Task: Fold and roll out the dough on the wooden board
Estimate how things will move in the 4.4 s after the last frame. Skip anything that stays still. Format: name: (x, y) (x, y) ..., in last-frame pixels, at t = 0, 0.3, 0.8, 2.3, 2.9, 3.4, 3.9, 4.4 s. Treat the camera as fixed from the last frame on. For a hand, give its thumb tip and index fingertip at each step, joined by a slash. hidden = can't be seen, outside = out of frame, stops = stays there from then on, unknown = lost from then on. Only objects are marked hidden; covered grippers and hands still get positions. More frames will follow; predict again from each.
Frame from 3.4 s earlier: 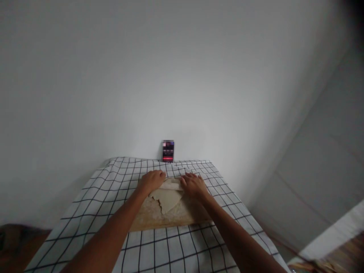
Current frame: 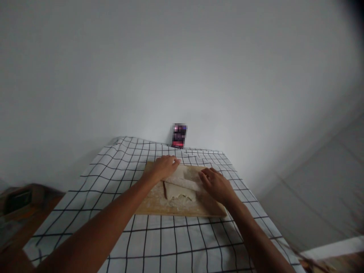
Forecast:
wooden rolling pin: (183, 182) (184, 186) (184, 195) (178, 172) (183, 187) (179, 172) (175, 167) (178, 173)
right hand: (200, 173)/(200, 177) (199, 175)/(198, 177) (200, 190)/(195, 190) (186, 155)/(188, 160) (194, 179)/(191, 180) (188, 156)/(189, 164) (185, 152)/(186, 156) (189, 162)/(188, 167)

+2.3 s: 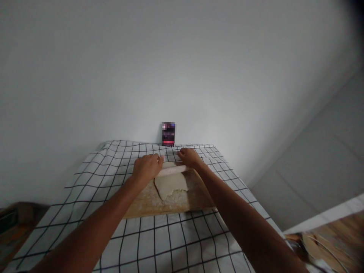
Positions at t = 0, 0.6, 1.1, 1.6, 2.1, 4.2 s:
wooden rolling pin: (171, 171) (175, 184) (172, 171) (168, 166) (171, 172) (170, 169)
left hand: (162, 157)/(157, 163) (166, 180)/(169, 174) (162, 162)/(159, 165) (158, 153)/(154, 158) (159, 163)/(159, 166) (158, 160)/(159, 162)
right hand: (177, 153)/(180, 158) (186, 175)/(184, 176) (179, 153)/(181, 161) (176, 150)/(178, 154) (180, 160)/(180, 164) (179, 160)/(180, 164)

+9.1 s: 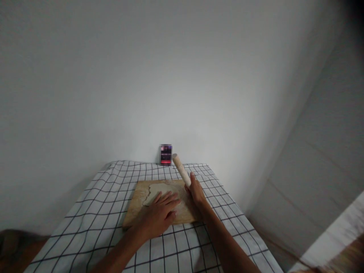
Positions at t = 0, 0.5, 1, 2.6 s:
wooden rolling pin: (184, 174) (169, 197) stops
flat sheet of dough: (159, 193) (169, 195) stops
left hand: (175, 213)/(185, 203) (160, 187)/(162, 180) (158, 184)/(160, 180) (162, 189)/(163, 182)
right hand: (190, 174)/(188, 190) (181, 186)/(184, 198) (180, 182)/(180, 186) (181, 187)/(181, 186)

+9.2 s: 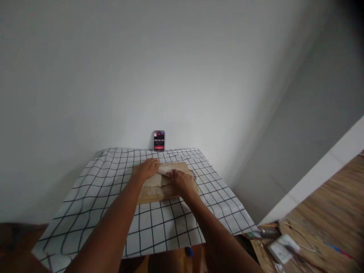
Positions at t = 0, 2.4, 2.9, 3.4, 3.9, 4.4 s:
wooden rolling pin: (166, 172) (151, 168) (150, 174) (150, 180) (154, 175) (153, 170)
left hand: (156, 166)/(159, 165) (151, 158)/(149, 162) unknown
right hand: (171, 173)/(172, 177) (154, 158)/(158, 160) (153, 164)/(155, 167) (152, 176)/(153, 176) (162, 167)/(163, 171) (160, 156)/(162, 162)

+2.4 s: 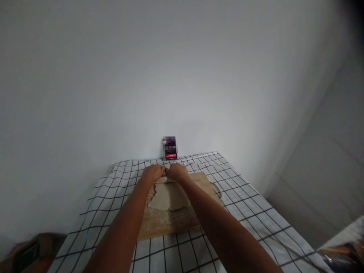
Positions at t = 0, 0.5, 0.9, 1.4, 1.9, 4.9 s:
wooden rolling pin: (164, 180) (162, 189) (162, 198) (167, 191) (166, 182) (168, 180)
right hand: (166, 168)/(171, 169) (165, 178)/(168, 180) (164, 194)/(165, 192) (176, 181)/(177, 184) (172, 165)/(176, 172) (172, 162)/(175, 169)

